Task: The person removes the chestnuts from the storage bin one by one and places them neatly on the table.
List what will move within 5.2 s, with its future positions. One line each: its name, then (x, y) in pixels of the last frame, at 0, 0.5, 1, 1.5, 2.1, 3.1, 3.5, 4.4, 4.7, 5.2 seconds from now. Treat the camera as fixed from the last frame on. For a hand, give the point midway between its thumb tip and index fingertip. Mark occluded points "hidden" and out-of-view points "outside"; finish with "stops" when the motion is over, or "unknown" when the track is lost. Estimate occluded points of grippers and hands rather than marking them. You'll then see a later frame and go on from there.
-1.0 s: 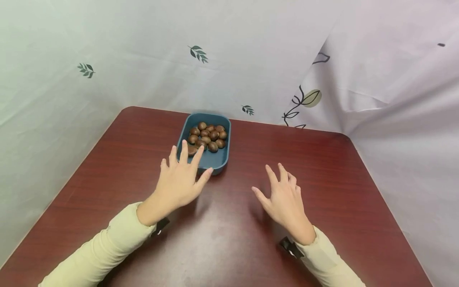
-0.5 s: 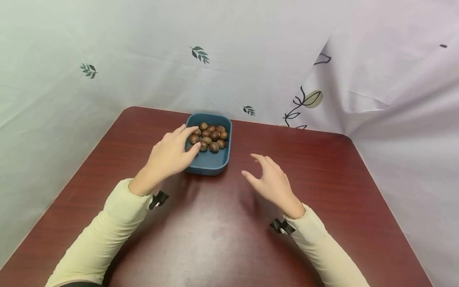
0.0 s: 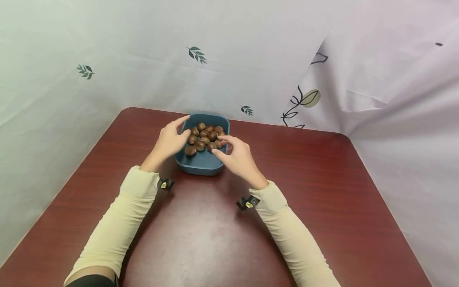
brown chestnut: (191, 151) (191, 151) (191, 151) (189, 150) (189, 148) (236, 131) (240, 140) stops
right hand: (211, 144) (190, 144) (184, 150) (180, 151) (179, 149) (231, 131) (234, 140) stops

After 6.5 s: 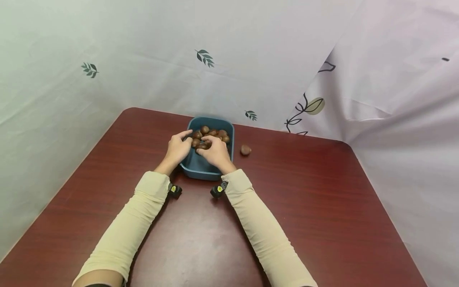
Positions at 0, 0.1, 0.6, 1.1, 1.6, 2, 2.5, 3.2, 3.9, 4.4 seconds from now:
brown chestnut: (202, 147) (202, 147) (199, 150) (198, 151) (210, 141) (226, 141) (247, 142) (257, 151) stops
right hand: (195, 143) (194, 144) (190, 149) (189, 150) (203, 141) (221, 139) (243, 140) (254, 148) stops

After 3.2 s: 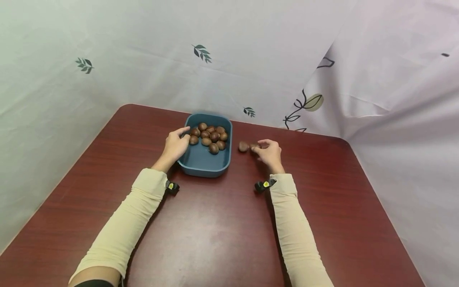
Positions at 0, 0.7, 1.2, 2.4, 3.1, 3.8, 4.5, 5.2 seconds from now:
brown chestnut: (214, 148) (214, 148) (214, 148) (214, 148) hidden hidden (206, 145) (250, 137)
right hand: (252, 145) (252, 147) (253, 147) (253, 138) (203, 135) (200, 146) (197, 145) (242, 136)

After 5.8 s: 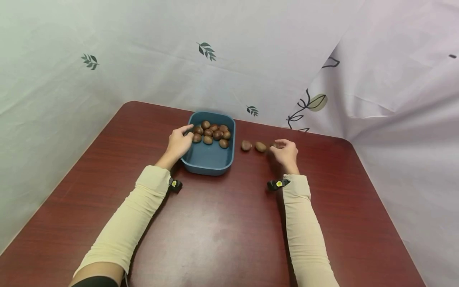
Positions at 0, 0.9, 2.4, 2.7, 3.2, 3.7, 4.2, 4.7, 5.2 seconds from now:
brown chestnut: (224, 143) (224, 143) hidden hidden (211, 145) (208, 148) (212, 140) (230, 135) (257, 138)
right hand: (271, 145) (270, 147) (206, 133) (204, 137) (203, 144) (201, 147) (202, 141) (224, 134) (252, 138)

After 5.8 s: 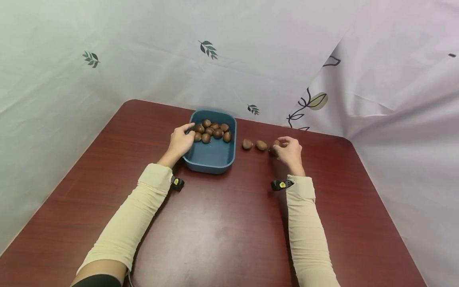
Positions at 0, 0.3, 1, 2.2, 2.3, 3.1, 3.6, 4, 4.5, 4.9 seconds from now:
brown chestnut: (277, 143) (283, 148) (283, 151) stops
right hand: (274, 142) (281, 147) (281, 149) (234, 131) (226, 131) (199, 138) (197, 139) (198, 143) (196, 146) (195, 146)

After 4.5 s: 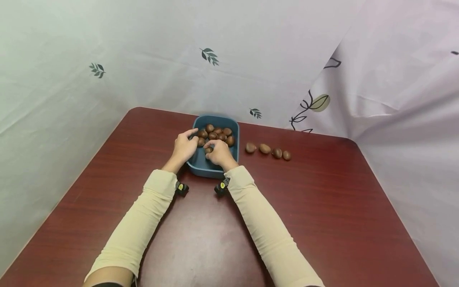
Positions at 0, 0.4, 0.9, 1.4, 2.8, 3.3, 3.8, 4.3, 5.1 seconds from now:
brown chestnut: (209, 150) (208, 150) (217, 140) (247, 142) (250, 158) stops
right hand: (200, 151) (199, 151) (209, 139) (240, 141) (247, 153) (216, 138) (196, 140) (193, 142) (190, 150)

